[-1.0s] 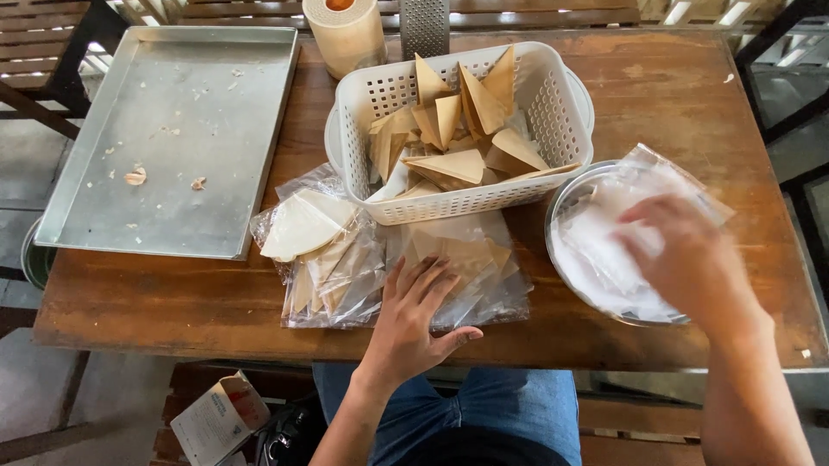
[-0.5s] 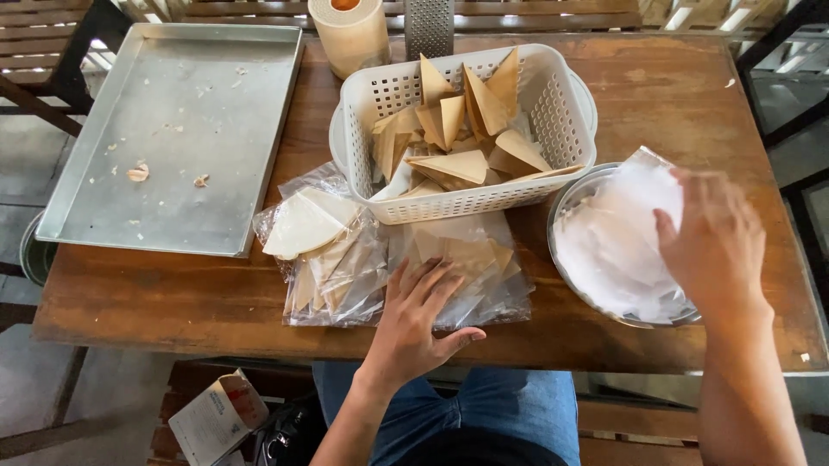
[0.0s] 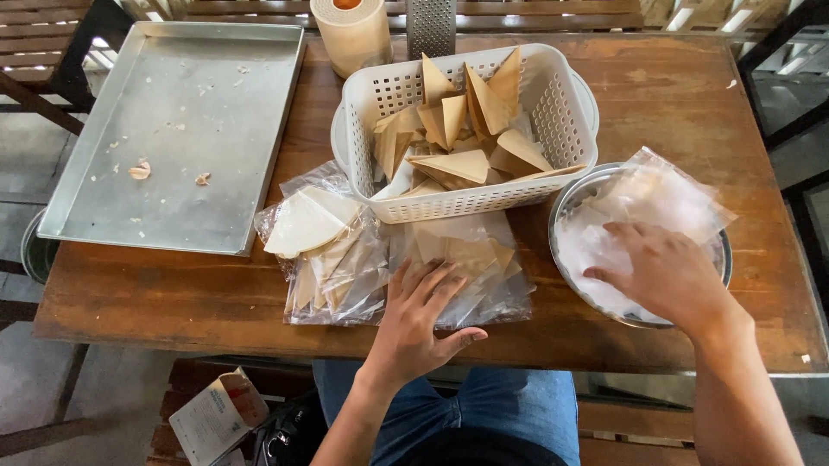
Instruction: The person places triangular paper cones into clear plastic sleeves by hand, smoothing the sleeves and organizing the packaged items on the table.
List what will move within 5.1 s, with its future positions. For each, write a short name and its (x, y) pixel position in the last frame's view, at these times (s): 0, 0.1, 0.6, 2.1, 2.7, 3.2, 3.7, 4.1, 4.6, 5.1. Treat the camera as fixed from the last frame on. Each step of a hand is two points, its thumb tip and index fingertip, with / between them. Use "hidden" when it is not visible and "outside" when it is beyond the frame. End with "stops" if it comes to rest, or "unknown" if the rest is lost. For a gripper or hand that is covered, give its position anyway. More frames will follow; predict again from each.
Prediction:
clear plastic sleeve: (622, 246) (623, 246) (641, 225) (532, 251) (448, 306) (449, 296) (448, 298) (448, 299) (447, 300) (452, 305)
brown triangular paper cone: (519, 153) (519, 153) (519, 153) (519, 153) (519, 153) (509, 150) (541, 100) (552, 116) (539, 194) (505, 205)
left hand: (487, 336)/(466, 280) (486, 336)/(465, 281) (485, 335)/(464, 283) (450, 278)/(521, 275) (438, 248)/(448, 244) (453, 258)/(449, 253) (448, 270)/(450, 256) (447, 270)/(449, 258) (453, 275)/(454, 260) (464, 276)/(465, 271)
right hand: (587, 272)/(610, 228) (597, 263)/(611, 231) (671, 202)/(678, 204) (546, 318)/(524, 318) (459, 389)/(451, 374) (504, 163)/(502, 158) (539, 96)/(545, 70) (602, 86)/(567, 85) (540, 188)/(569, 147) (515, 189)/(533, 180)

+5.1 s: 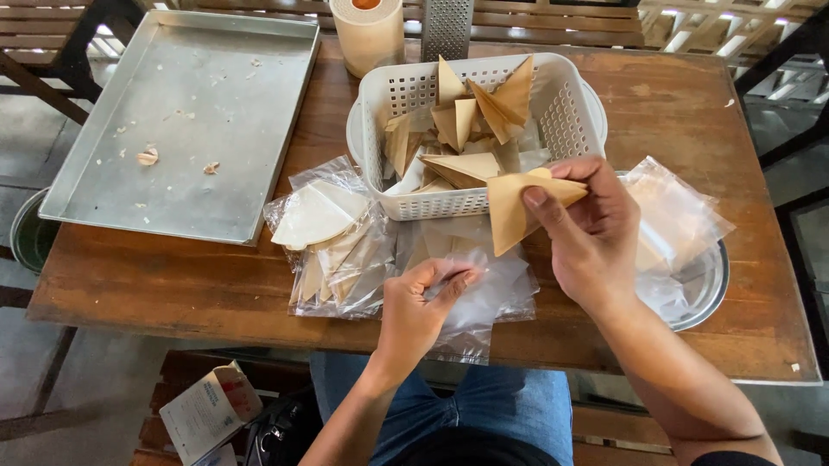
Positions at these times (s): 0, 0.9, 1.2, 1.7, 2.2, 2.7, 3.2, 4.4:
clear plastic sleeve: (466, 300) (468, 308) (465, 311) (463, 311) (481, 264) (477, 251) (473, 257) (446, 314)
brown triangular paper cone: (523, 205) (476, 241) (464, 266) (462, 292) (470, 284) (463, 271) (461, 276) (431, 318)
left hand: (479, 272)/(479, 268) (475, 272)/(472, 262) (470, 269)/(465, 256) (460, 266)/(460, 261) (469, 280)/(459, 257) (460, 281)/(458, 274) (470, 298)/(476, 277) (432, 314)/(440, 300)
right hand: (534, 189)/(551, 181) (496, 228)/(494, 212) (480, 244)/(475, 237) (467, 276)/(466, 274) (511, 234)/(507, 229) (504, 207)/(506, 207) (504, 214)/(504, 211) (507, 220)/(506, 207)

